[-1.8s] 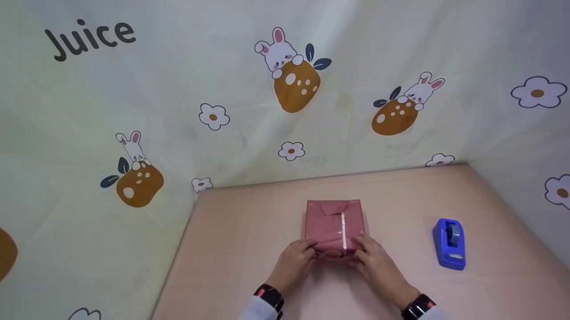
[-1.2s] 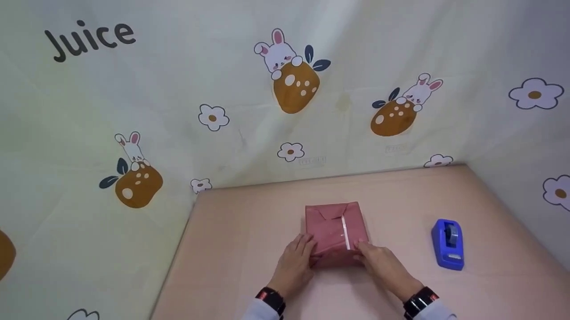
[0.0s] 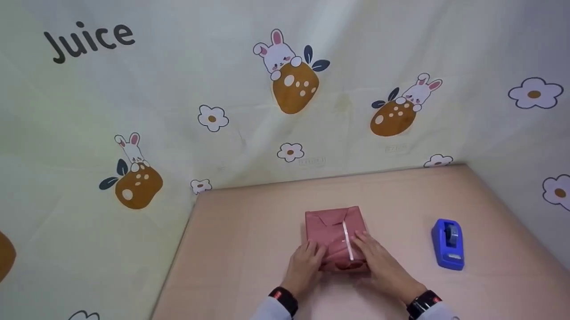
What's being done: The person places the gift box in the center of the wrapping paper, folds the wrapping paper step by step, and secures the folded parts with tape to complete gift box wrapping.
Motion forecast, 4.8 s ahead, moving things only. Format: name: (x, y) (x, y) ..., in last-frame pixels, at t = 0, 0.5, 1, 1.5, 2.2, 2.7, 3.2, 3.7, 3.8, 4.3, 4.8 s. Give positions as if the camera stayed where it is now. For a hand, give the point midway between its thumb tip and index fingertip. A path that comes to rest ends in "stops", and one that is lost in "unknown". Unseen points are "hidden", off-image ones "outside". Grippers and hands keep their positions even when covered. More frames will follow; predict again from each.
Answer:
left hand: (323, 260) (327, 257) (328, 256) (322, 261) (331, 256) (332, 256) (327, 251) (326, 244) (326, 243) (329, 250) (334, 259)
right hand: (352, 260) (347, 252) (342, 253) (341, 253) (341, 250) (345, 252) (347, 249) (341, 246) (342, 246) (345, 251) (347, 257)

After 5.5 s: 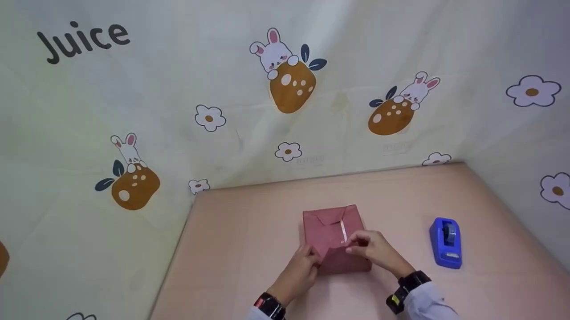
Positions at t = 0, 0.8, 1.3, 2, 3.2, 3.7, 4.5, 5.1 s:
left hand: (315, 267) (317, 261) (317, 260) (337, 276) (346, 268) (349, 268) (349, 273) (348, 274)
right hand: (342, 250) (342, 250) (341, 245) (340, 244) (345, 241) (350, 242) (452, 246) (450, 255)

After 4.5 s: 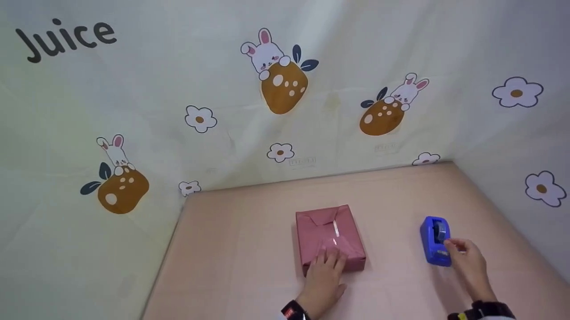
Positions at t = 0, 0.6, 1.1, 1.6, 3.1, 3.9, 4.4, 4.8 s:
piece of clear tape: hidden hidden hidden hidden (443, 263) (443, 269) (439, 275) (427, 274)
right hand: (443, 244) (441, 254) (441, 248) (439, 254) (442, 272) (441, 279) (437, 282) (423, 278)

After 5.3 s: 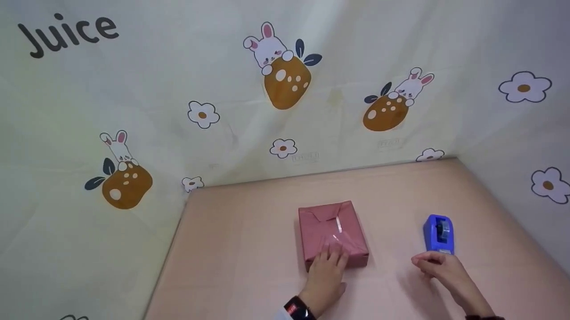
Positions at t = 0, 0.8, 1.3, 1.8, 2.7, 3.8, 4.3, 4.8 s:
piece of clear tape: (412, 260) (381, 248) (346, 235) (339, 234) stops
right hand: (408, 263) (379, 255) (348, 236) (339, 231) (340, 232) (343, 227) (347, 223) (348, 223)

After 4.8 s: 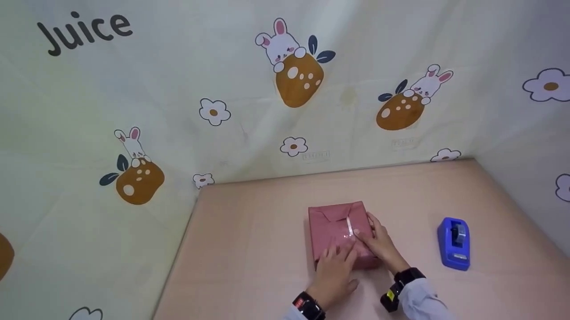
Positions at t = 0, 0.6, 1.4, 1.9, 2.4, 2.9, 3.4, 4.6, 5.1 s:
gift box wrapped in pink paper: (343, 236) (343, 236) (342, 236) (340, 235) (335, 221) (335, 223) (336, 235) (346, 243) hidden
left hand: (355, 269) (355, 270) (334, 255) (331, 255) (320, 249) (314, 265) (289, 235) (314, 251) unknown
right hand: (359, 224) (362, 230) (371, 249) (364, 246) (354, 229) (351, 240) (357, 258) (369, 240) unknown

